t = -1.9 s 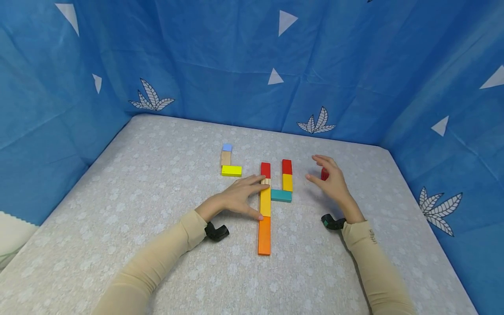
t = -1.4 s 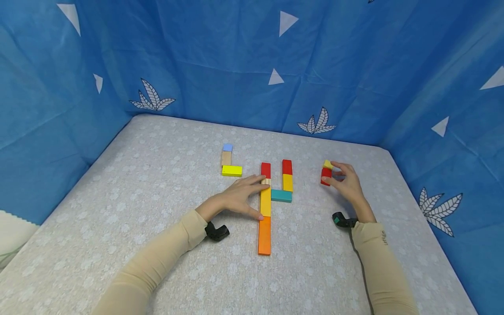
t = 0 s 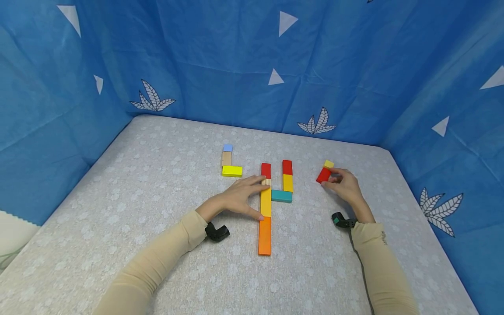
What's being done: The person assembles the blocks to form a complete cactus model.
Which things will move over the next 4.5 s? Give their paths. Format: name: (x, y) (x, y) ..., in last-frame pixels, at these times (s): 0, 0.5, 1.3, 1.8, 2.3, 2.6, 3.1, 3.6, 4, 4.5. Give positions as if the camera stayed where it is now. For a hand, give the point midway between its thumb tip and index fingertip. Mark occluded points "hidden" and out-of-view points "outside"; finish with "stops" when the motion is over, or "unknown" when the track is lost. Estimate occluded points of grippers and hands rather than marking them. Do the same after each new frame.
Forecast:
red rectangular block: (324, 176) (324, 171) (292, 148) (272, 146) (268, 153) (267, 155) stops
right hand: (329, 176) (328, 171) (294, 148) (273, 146) (269, 152) (268, 154) (268, 156) (268, 156) (270, 154) (291, 152)

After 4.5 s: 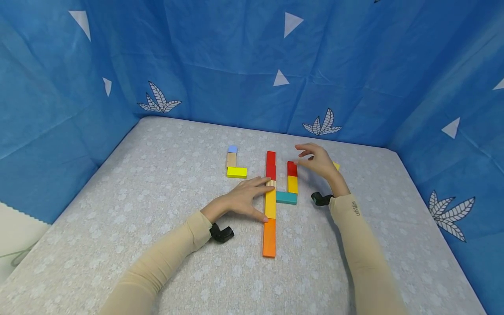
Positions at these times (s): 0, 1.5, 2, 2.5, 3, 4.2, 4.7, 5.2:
small pale yellow cube: (337, 166) (335, 166) (334, 166) (335, 165) (324, 152) (274, 139) (272, 145) (272, 148)
right hand: (296, 153) (340, 165) (340, 166) (340, 165) (328, 150) (276, 138) (274, 144) (274, 146)

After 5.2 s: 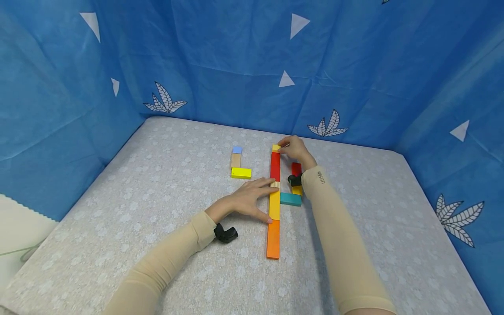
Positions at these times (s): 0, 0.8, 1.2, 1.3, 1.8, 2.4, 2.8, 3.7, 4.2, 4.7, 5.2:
right hand: (278, 147) (278, 148) (279, 148) (279, 148) (286, 142) (304, 154) (306, 171) (295, 184) stops

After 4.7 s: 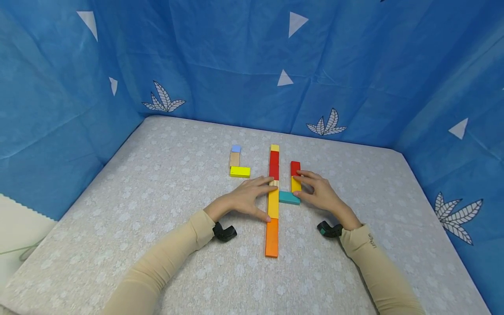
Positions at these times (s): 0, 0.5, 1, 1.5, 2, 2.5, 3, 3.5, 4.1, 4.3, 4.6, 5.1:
bright yellow rectangular block: (240, 172) (240, 172) (240, 172) (240, 172) (241, 172) (241, 173) (250, 174) (257, 178) stops

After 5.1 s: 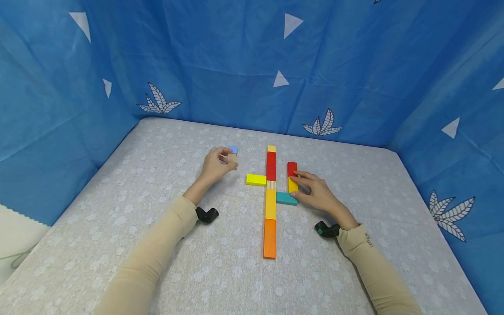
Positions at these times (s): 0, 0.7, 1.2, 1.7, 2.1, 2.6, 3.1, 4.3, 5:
natural wood rectangular block: (232, 159) (232, 161) (232, 162) (234, 162) (246, 162) (250, 165) stops
left hand: (234, 158) (230, 160) (229, 160) (231, 160) (242, 161) (247, 165) (247, 165) (247, 166) (231, 145)

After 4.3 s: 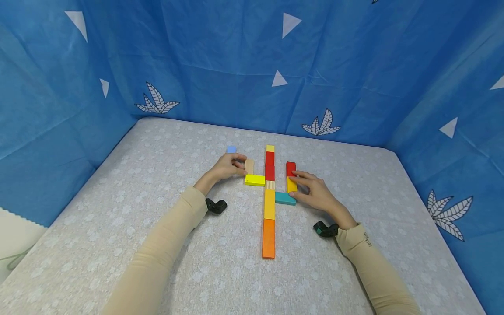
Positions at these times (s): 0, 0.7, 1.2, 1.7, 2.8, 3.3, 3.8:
small light blue cube: (232, 150) (232, 150) (232, 150) (232, 151) (249, 152) (250, 154) hidden
left hand: (246, 166) (230, 145) (229, 147) (229, 149) (246, 151) (247, 154) unknown

